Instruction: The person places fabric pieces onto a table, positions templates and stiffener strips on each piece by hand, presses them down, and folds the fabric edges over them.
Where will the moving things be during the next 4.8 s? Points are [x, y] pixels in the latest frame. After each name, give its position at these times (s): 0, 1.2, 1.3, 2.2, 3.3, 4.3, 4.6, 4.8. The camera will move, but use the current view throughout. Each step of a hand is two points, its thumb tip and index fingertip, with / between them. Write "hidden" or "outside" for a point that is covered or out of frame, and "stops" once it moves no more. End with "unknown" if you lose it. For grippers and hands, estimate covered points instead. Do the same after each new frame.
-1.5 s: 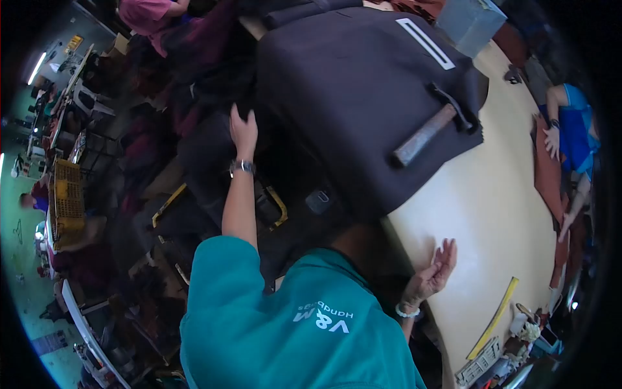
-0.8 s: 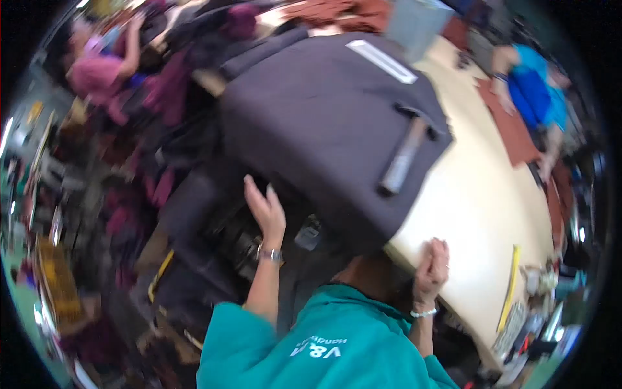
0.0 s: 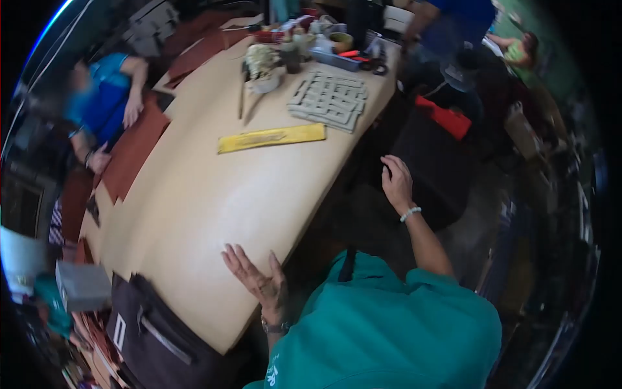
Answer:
dark fabric piece: [428, 170] [441, 158] [442, 158] [231, 169] [253, 272] [247, 264] [243, 274] [256, 271]
yellow template strip: [272, 137] [272, 137] [272, 137] [272, 137] [272, 137] [190, 161] [223, 268] [236, 251]
left hand: [267, 257]/[235, 245] [269, 242]/[244, 230] [270, 241]/[245, 229] [267, 241]/[217, 232] [251, 279]/[224, 271] [258, 261]/[227, 254] [244, 279]/[221, 273] [228, 286]/[196, 288]
right hand: [387, 167]/[385, 159] [399, 115]/[405, 118] [398, 115]/[405, 120] [183, 173]/[180, 186] [284, 249]/[278, 230] [199, 151]/[189, 147] [223, 238]/[208, 225] [268, 216]/[266, 184]

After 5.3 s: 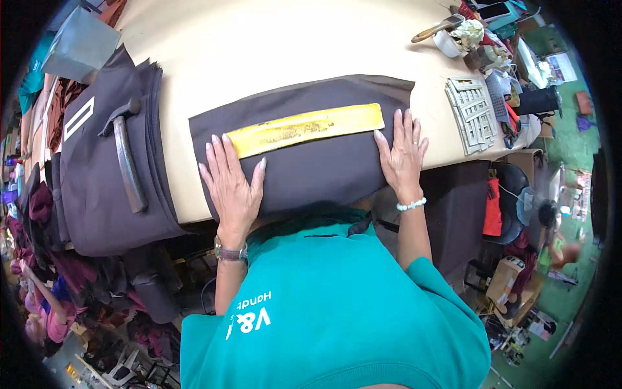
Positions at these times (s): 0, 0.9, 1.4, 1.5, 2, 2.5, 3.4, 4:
yellow template strip: [305, 127] [299, 103] [299, 100] [299, 100] [298, 102] [296, 102] [299, 105] [302, 105]
left hand: [261, 163]/[222, 137] [248, 144]/[232, 125] stops
right hand: [376, 135]/[400, 114] [368, 116]/[372, 102] [362, 119]/[370, 99] [362, 119]/[370, 98] [361, 120]/[370, 98] stops

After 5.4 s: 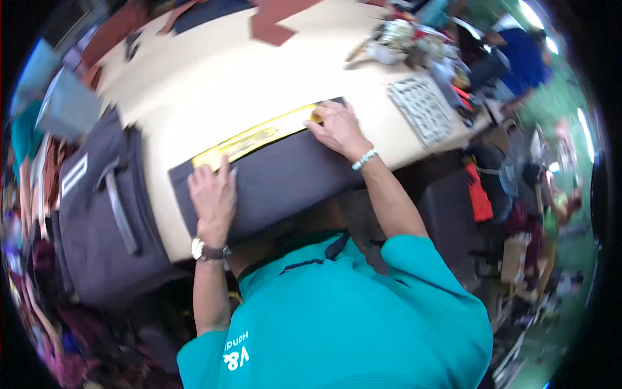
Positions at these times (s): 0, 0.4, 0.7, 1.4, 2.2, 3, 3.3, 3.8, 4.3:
white slotted stiffener strip: hidden [423, 101] [424, 102] [395, 72] [265, 160] stops
left hand: [234, 173]/[224, 156] [233, 173]/[224, 156] [233, 172]/[224, 154] [230, 164]/[224, 162] [224, 176]/[209, 141] [224, 176]/[212, 140] [225, 176]/[214, 140] [230, 195]/[233, 175] [229, 193]/[233, 175]
right hand: [310, 124]/[319, 118] [419, 106]/[423, 105] [405, 101]/[426, 106] [418, 105]/[424, 88] [295, 135]/[303, 118] [306, 140]/[313, 121] [305, 140]/[311, 124] [236, 184]/[242, 156] [280, 162]/[286, 128]

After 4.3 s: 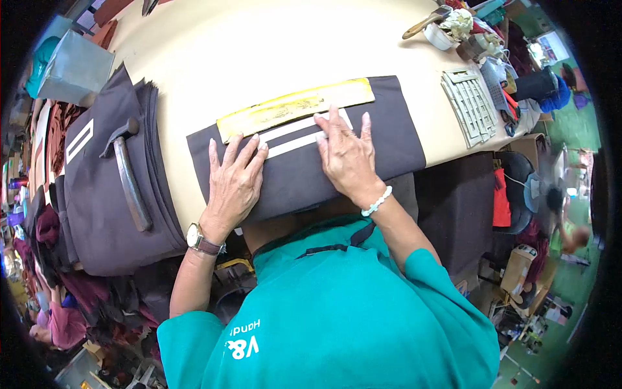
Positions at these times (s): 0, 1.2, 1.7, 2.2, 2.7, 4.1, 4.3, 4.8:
dark fabric piece: [306, 163] [306, 163] [306, 163] [301, 161] [100, 251] [119, 194] [120, 193] [125, 190]
yellow template strip: [295, 106] [294, 104] [412, 78] stops
white slotted stiffener strip: [303, 134] [296, 134] [296, 134] [292, 151] [58, 239] [79, 143] [76, 145] [77, 150]
claw hammer: [126, 175] [126, 175] [126, 175] [126, 175] hidden hidden [134, 115] [152, 163]
left hand: [258, 168]/[264, 148] [257, 172]/[243, 152] [232, 166]/[200, 153] [220, 201]/[209, 183] [48, 305]/[37, 295] [82, 146]/[70, 147] [79, 145]/[65, 148] [87, 137]/[74, 139]
right hand: [321, 140]/[335, 103] [307, 117]/[305, 91] [412, 84]/[424, 73] [390, 125]/[392, 115] [117, 150]/[112, 81] [113, 111]/[125, 69] [119, 107]/[136, 76] [149, 128]/[133, 93]

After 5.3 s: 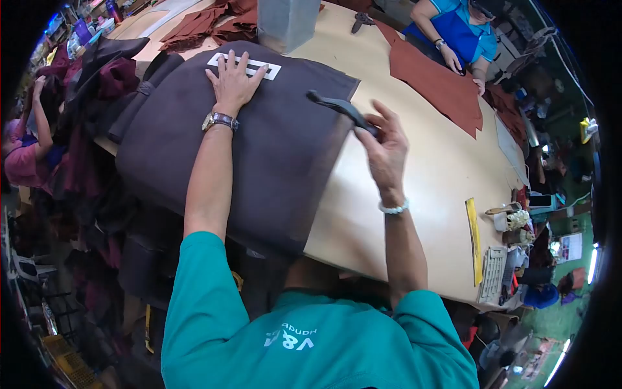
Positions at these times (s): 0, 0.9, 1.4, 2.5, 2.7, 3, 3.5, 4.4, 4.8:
dark fabric piece: [462, 334] [462, 334] hidden [446, 350] [449, 349] [450, 351] [440, 348] [431, 238] [409, 240]
claw hammer: [328, 156] [286, 159] stops
left hand: [265, 70]/[244, 53] [113, 209]/[99, 214] [184, 247]/[168, 240] [421, 276]/[416, 241] [414, 268]/[411, 239] [413, 266]/[411, 239] [411, 267]/[408, 240] [397, 260]/[392, 237] [430, 270]/[444, 239]
right hand: [357, 130]/[372, 103] [369, 252]/[383, 231] [370, 252]/[382, 233] [467, 309]/[466, 313] [468, 309]/[466, 314] [470, 317]/[467, 318] [466, 333]/[463, 332] [440, 251]/[453, 234] [425, 278]/[441, 257]

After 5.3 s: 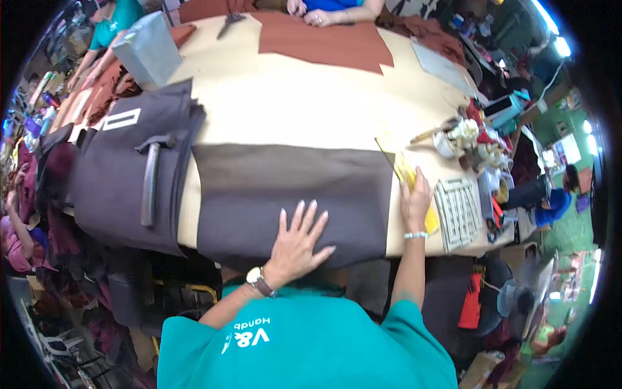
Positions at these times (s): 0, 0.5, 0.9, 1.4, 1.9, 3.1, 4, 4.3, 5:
dark fabric piece: [292, 202] [303, 216] [293, 211] [300, 216] [303, 214] stops
yellow template strip: [410, 180] [399, 131] [308, 186] [309, 197] [309, 186] [310, 173] [308, 171] [310, 172] [315, 173]
left hand: [331, 250]/[324, 214] [343, 246]/[336, 212] [326, 237]/[316, 203] [267, 221]/[246, 192] [266, 208]/[254, 184] [266, 201]/[256, 179] stops
right hand: [406, 183]/[418, 167] [431, 160]/[445, 141] [359, 184]/[367, 164] [370, 218]/[390, 202] [368, 201]/[382, 187] [356, 202]/[366, 185] [355, 201]/[367, 184] stops

